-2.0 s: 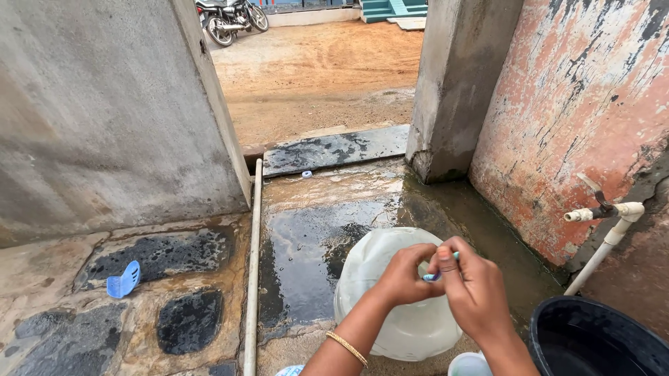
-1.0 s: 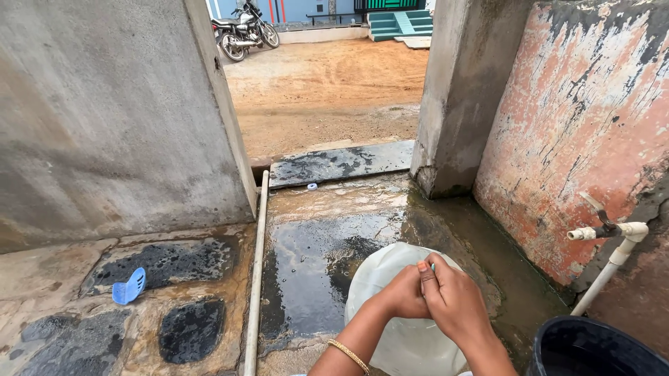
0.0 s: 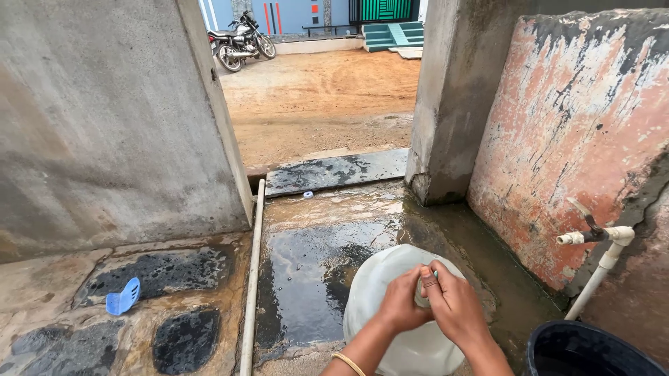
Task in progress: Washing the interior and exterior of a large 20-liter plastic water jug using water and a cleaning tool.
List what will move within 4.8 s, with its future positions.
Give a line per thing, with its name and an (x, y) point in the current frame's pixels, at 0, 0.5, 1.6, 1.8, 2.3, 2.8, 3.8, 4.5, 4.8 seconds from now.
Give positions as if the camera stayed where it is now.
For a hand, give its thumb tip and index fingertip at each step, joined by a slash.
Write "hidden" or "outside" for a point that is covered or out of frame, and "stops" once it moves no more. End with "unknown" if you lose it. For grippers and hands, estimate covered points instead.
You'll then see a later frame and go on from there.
large translucent plastic water jug: (405, 311) (406, 314) (406, 314) (407, 315) (409, 313) (420, 313) (395, 312) (386, 310) (389, 307)
blue-green toothbrush: (430, 282) (434, 273) (437, 273) (438, 273) (438, 293) hidden hidden hidden (532, 319)
left hand: (438, 301)/(428, 278) (445, 294)/(438, 290) (441, 303)/(436, 284) (442, 298)/(439, 281) (439, 307)/(439, 294) (434, 318)/(439, 301) (438, 308)/(435, 279) (440, 307)/(437, 282) (441, 308)/(436, 287)
right hand: (424, 268)/(428, 281) (424, 269)/(430, 284) (430, 265)/(432, 279) (425, 265)/(432, 280) (418, 279)/(423, 287) (407, 299)/(420, 306) (437, 270)/(437, 291) (426, 269)/(425, 291) (575, 308)/(548, 319)

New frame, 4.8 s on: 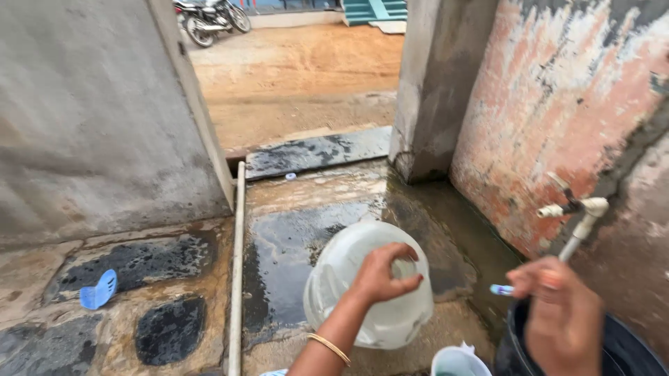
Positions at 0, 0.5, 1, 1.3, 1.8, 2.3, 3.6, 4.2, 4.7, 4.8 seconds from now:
large translucent plastic water jug: (369, 285) (385, 290) (383, 278) (381, 277) (374, 276) (364, 282) (345, 294) (347, 295) stops
blue-green toothbrush: (506, 289) outside outside outside hidden hidden hidden hidden hidden hidden
blue scrub pad: hidden hidden outside outside outside outside (375, 240) (385, 252) (355, 313) (349, 325)
left hand: (419, 284)/(414, 264) (421, 278)/(412, 258) (399, 276)/(393, 256) (389, 268)/(380, 250) (380, 278)/(374, 257) (372, 284)/(364, 258) (369, 232)/(348, 222) (373, 233)/(353, 224) (377, 236)/(355, 224) (377, 240)/(355, 227)
right hand: (546, 276)/(520, 288) outside outside outside outside outside (368, 263)/(374, 246) (354, 273)/(379, 241) unknown

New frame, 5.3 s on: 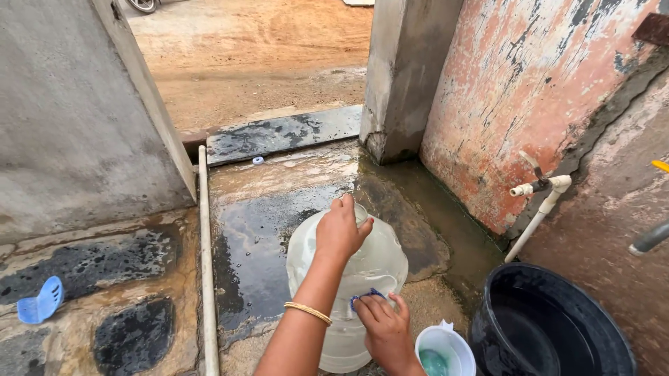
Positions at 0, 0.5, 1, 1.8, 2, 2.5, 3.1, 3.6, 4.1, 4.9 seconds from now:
blue scrub pad: (368, 300) (388, 284) (402, 258) (377, 307) (386, 270) (383, 255) (398, 280) (401, 279) (394, 273) (389, 238)
left hand: (370, 221)/(347, 206) (369, 221)/(348, 208) (371, 228)/(351, 211) (363, 237)/(357, 223) (367, 233)/(359, 226) (364, 234)/(358, 228) (364, 232)/(360, 228) (364, 229)/(359, 225) (370, 244)/(367, 228) (378, 227)/(370, 228)
right hand: (366, 322)/(351, 302) (388, 307)/(382, 289) (407, 267)/(408, 249) (388, 305)/(383, 290) (371, 283)/(379, 259) (363, 274)/(367, 250) (402, 291)/(399, 281) (403, 285)/(399, 275) (385, 288)/(387, 270) (378, 257)/(380, 239)

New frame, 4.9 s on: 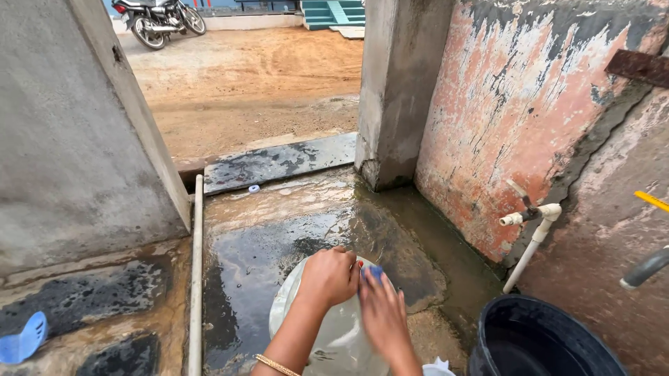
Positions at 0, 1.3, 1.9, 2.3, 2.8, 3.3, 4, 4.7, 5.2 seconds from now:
large translucent plastic water jug: (332, 322) (330, 336) (331, 348) (334, 348) (320, 348) (305, 338) (287, 336) (292, 348) (289, 348)
blue scrub pad: (372, 276) hidden (395, 321) (382, 329) (363, 340) (341, 353) (327, 344) (379, 375) (379, 375)
left hand: (357, 266)/(350, 267) (352, 275)/(345, 265) (351, 284)/(342, 277) (350, 276)/(339, 270) (317, 268)/(316, 265) (281, 270)/(284, 267) (243, 266)/(228, 263) (252, 279)/(246, 271) (250, 276)/(243, 268)
right hand: (361, 296)/(364, 276) (354, 268)/(351, 260) (410, 324)/(393, 318) unknown

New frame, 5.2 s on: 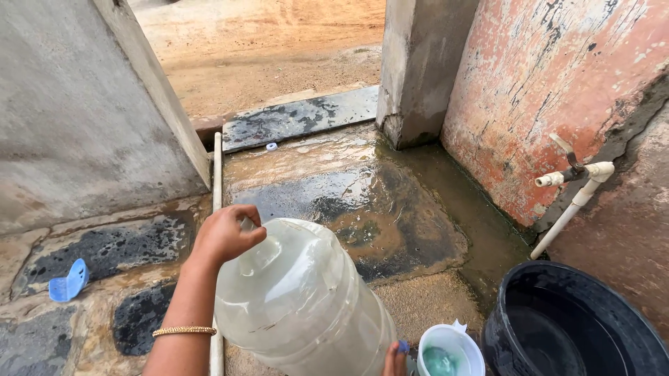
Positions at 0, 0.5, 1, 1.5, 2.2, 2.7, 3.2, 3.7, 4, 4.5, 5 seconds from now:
large translucent plastic water jug: (303, 303) (291, 302) (289, 300) (288, 305) (300, 308) (297, 307) (309, 298) (312, 302) (320, 299) (323, 297) (328, 300)
blue scrub pad: (397, 329) (398, 329) (380, 306) (371, 321) (361, 311) (391, 342) (382, 332) (371, 321) (396, 338) (318, 347) (315, 336)
left hand: (261, 233)/(255, 225) (225, 231)/(212, 227) (236, 236)/(229, 231) (241, 230)/(232, 231) (252, 230)/(245, 228) (248, 233)/(243, 228) (261, 221)/(252, 220) (260, 226)/(250, 225) (280, 226)/(268, 221) (278, 227)/(265, 219) (284, 223)/(271, 217)

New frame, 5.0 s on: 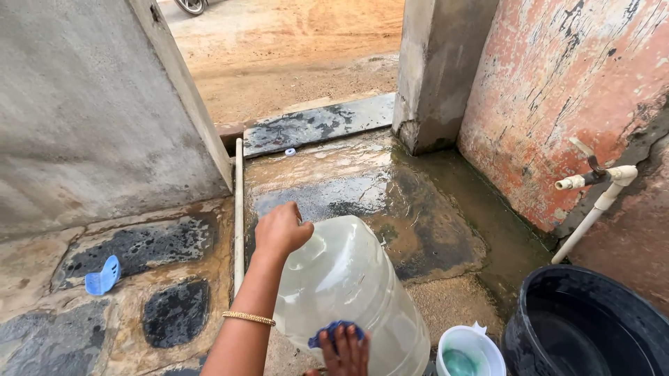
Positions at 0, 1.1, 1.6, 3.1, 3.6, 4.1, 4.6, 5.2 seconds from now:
large translucent plastic water jug: (348, 299) (326, 296) (324, 293) (330, 298) (338, 297) (341, 298) (327, 300) (323, 299)
blue scrub pad: (336, 334) (358, 302) (368, 301) (389, 293) (362, 286) (315, 354) (360, 332) (372, 316)
left hand: (307, 224)/(294, 218) (272, 226)/(259, 225) (266, 226)/(256, 226) (274, 220)/(261, 225) (282, 218)/(272, 220) (283, 218)/(275, 217) (262, 225)/(253, 224) (257, 230)/(250, 230)
right hand: (313, 361)/(337, 323) (345, 330)/(372, 296) (359, 333)/(383, 297) (388, 304)/(395, 294) (353, 306)/(373, 276) (305, 372)/(335, 333) (353, 341)/(381, 315) (364, 330)/(386, 302)

